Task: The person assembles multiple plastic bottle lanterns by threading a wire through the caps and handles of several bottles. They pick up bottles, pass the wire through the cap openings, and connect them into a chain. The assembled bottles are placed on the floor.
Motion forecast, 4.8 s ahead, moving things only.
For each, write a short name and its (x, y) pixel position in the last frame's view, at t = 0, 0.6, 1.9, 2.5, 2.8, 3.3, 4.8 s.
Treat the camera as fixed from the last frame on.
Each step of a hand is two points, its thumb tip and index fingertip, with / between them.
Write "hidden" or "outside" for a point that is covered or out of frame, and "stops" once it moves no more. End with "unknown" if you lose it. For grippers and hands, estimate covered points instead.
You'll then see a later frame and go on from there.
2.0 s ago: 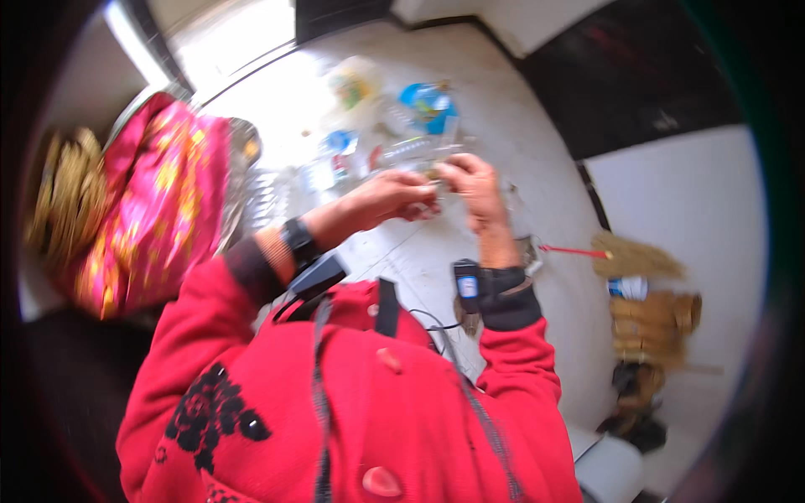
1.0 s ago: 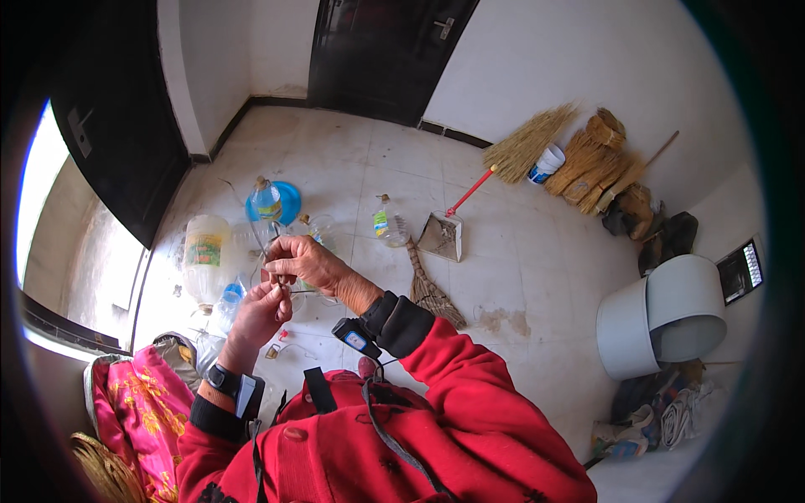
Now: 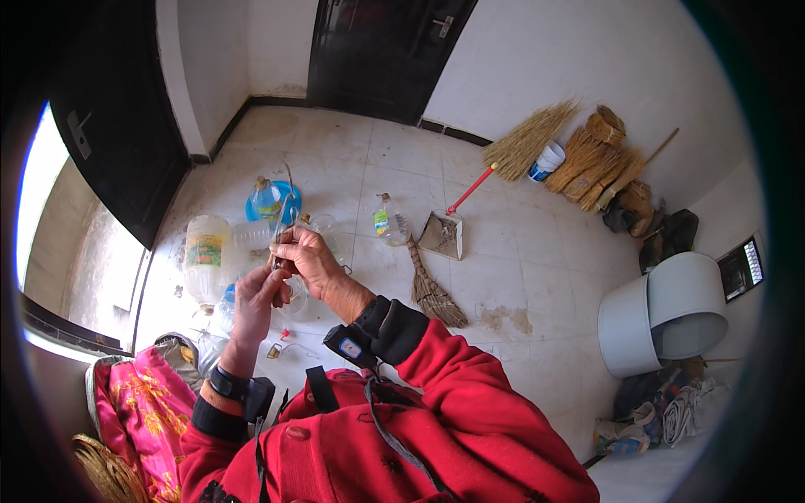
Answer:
thin grey wire: (279, 239) (274, 235) (277, 239) (272, 259) (264, 263) (266, 267) (252, 234)
left hand: (279, 272)/(288, 282) (281, 278)/(286, 277) (269, 259)/(282, 259) (260, 253)/(275, 248) (232, 253)/(244, 250) (222, 272)/(234, 277) (276, 285)/(252, 237)
right hand: (274, 245)/(277, 244) (273, 253)/(275, 247) (288, 235)/(283, 240) (281, 261)/(280, 269) (295, 265)/(298, 267) (297, 261)/(295, 259) (257, 231)/(257, 223)

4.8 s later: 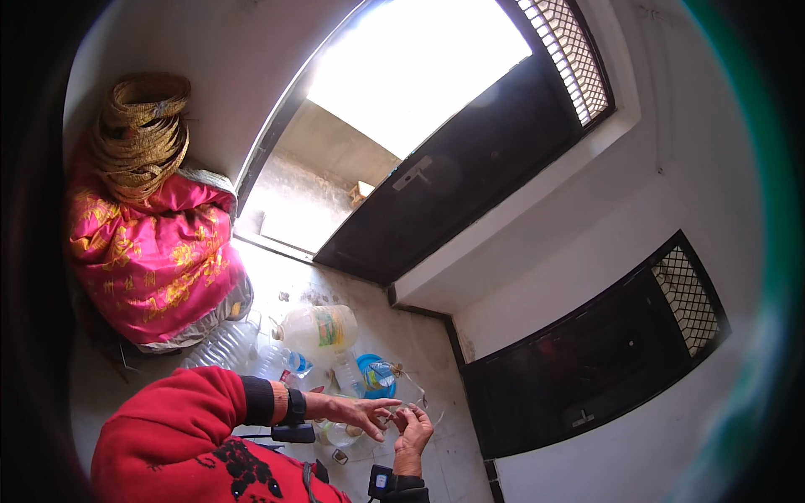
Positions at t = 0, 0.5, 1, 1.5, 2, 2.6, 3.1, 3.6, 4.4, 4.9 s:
thin grey wire: (405, 405) (397, 412) (381, 406) (376, 422) (371, 402) (356, 401) (355, 396) (342, 415) (350, 446) (343, 428)
left hand: (381, 436)/(402, 405) (384, 415)/(384, 413) (372, 409)/(370, 408) (373, 421)/(369, 422) (369, 392)/(371, 398) (358, 372)/(359, 377) (340, 359)/(346, 364) (315, 364)/(319, 366) (292, 368)/(297, 371) (270, 361)/(274, 361)
right hand: (405, 407)/(409, 403) (402, 408)/(402, 407) (403, 405)/(394, 407) (394, 393)/(388, 391) (380, 404)/(372, 404) (357, 414)/(348, 416) (368, 416)/(360, 419) (377, 451)/(371, 455) (413, 499)/(409, 501) (452, 481)/(452, 485)

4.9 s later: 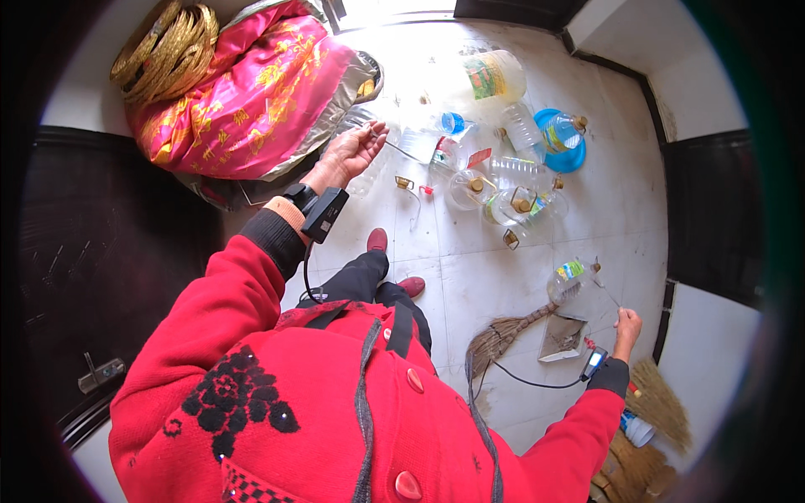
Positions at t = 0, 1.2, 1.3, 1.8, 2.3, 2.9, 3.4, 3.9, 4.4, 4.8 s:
thin grey wire: (484, 201) (464, 168) (471, 178) (462, 209) (443, 184) (463, 226) (490, 233) (482, 238) (487, 223) (494, 238)
left hand: (366, 125)/(374, 123) (363, 130)/(365, 126) (367, 137)/(368, 132) (390, 159)/(395, 159) (424, 169)/(427, 164) (471, 214)/(475, 216) (481, 238)/(486, 242) (471, 244)/(474, 249) (481, 237)/(488, 238) (479, 245)/(485, 248)
right hand: (621, 308)/(618, 312) (660, 260)/(659, 264) (657, 266)/(656, 271) (619, 285)/(617, 287) (565, 267)/(564, 265) (480, 209)/(473, 212) (508, 209)/(502, 209) (531, 212)/(527, 207) (490, 220)/(483, 222) (512, 212)/(505, 212)

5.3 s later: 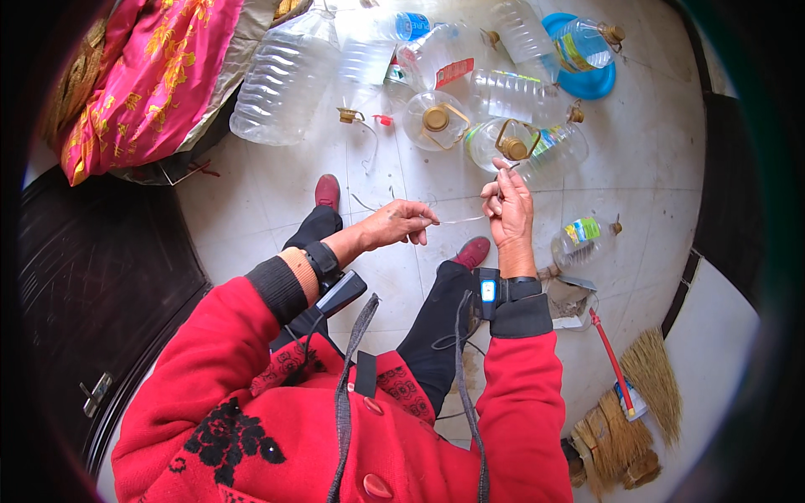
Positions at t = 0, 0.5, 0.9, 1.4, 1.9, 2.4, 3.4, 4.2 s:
clear oil bottle with green label and gold cap: (580, 239) (580, 239) (580, 239) (580, 239) (580, 239) (580, 239) (580, 239) (550, 247)
thin grey wire: (459, 220) (451, 192) (454, 185) (457, 181) (492, 203) (496, 206) (475, 213) (474, 224)
left hand: (430, 220)/(437, 228) (454, 183)/(457, 183) (443, 158)/(449, 170) (445, 138)/(448, 142) (496, 195)/(496, 199) (485, 194)/(486, 199) (460, 201)/(461, 207) (461, 213)/(461, 219)
right hand: (503, 171)/(495, 161) (451, 194)/(445, 202) (467, 184)/(461, 184) (484, 176)/(481, 176) (492, 205)/(488, 207) (572, 228)/(576, 230) (563, 238)/(565, 243) (594, 223)/(598, 222)

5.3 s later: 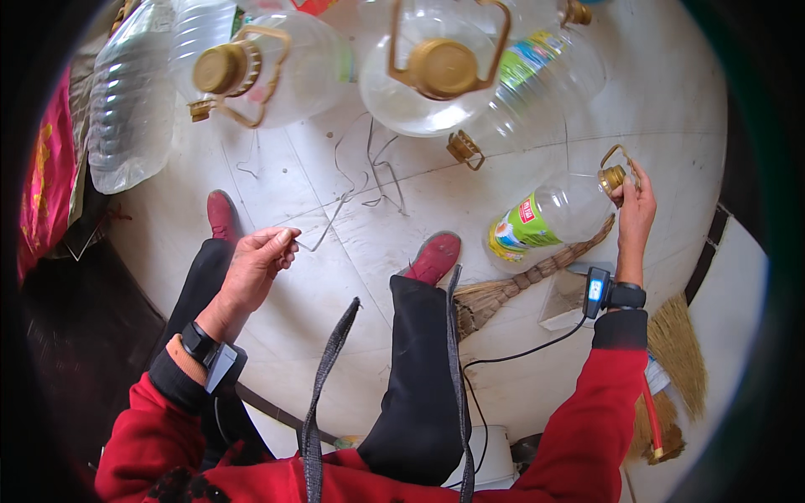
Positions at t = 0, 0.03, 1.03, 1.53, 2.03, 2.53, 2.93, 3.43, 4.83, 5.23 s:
clear oil bottle with green label and gold cap: (553, 214) (550, 215) outside (168, 37) (173, 157) (125, 87) hidden (125, 18) (150, 21) (150, 21)
small clear bottle with red cap and red label: hidden hidden (221, 57) (221, 57) (221, 57) (221, 57) (221, 57) (221, 57) (276, 49) (220, 107)
thin grey wire: (321, 236) (315, 235) (143, 205) (128, 203) (136, 202) (147, 193) (142, 184) (149, 187) (137, 188) (143, 178)
left hand: (288, 232)/(300, 236) (280, 232)/(292, 236) (130, 204)/(141, 188) (122, 207)/(132, 186) (131, 203)/(142, 192) (141, 196)/(153, 188) (139, 192)/(147, 182) (144, 193)/(155, 181) (133, 200)/(141, 193) (139, 194)/(149, 186)

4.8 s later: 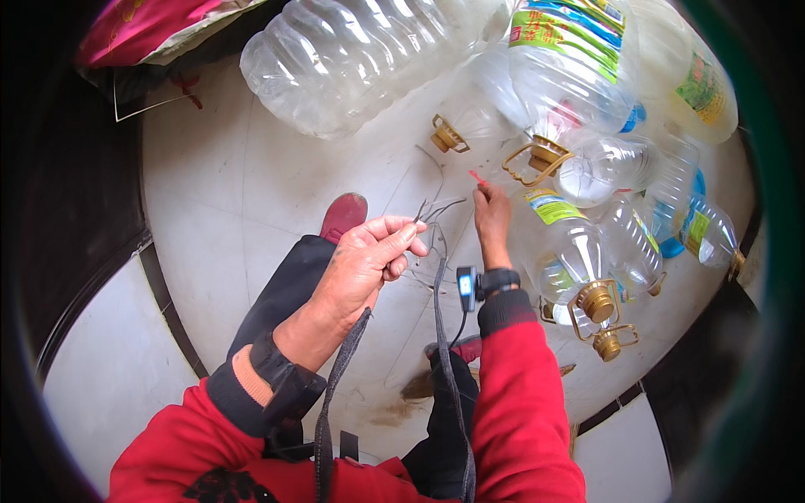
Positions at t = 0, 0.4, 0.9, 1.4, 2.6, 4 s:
clear oil bottle with green label and gold cap: (569, 69) (569, 69) (569, 69) (569, 69) (660, 216) (642, 191)
small clear bottle with red cap and red label: (522, 148) (505, 200) (472, 241) (472, 220) (452, 208) (426, 170)
thin grey wire: (425, 220) (450, 227) (476, 274) (470, 257) (461, 251) (441, 223)
left hand: (410, 227)/(422, 229) (438, 243)/(448, 241) (472, 281)/(479, 280) (468, 263)/(471, 262) (463, 252)/(468, 253) (442, 225)/(450, 230)
right hand: (475, 193)/(481, 188) (490, 238)/(497, 241) (495, 261)/(493, 258) (556, 159)/(564, 162) (630, 226)/(619, 212) (579, 119)/(585, 76)

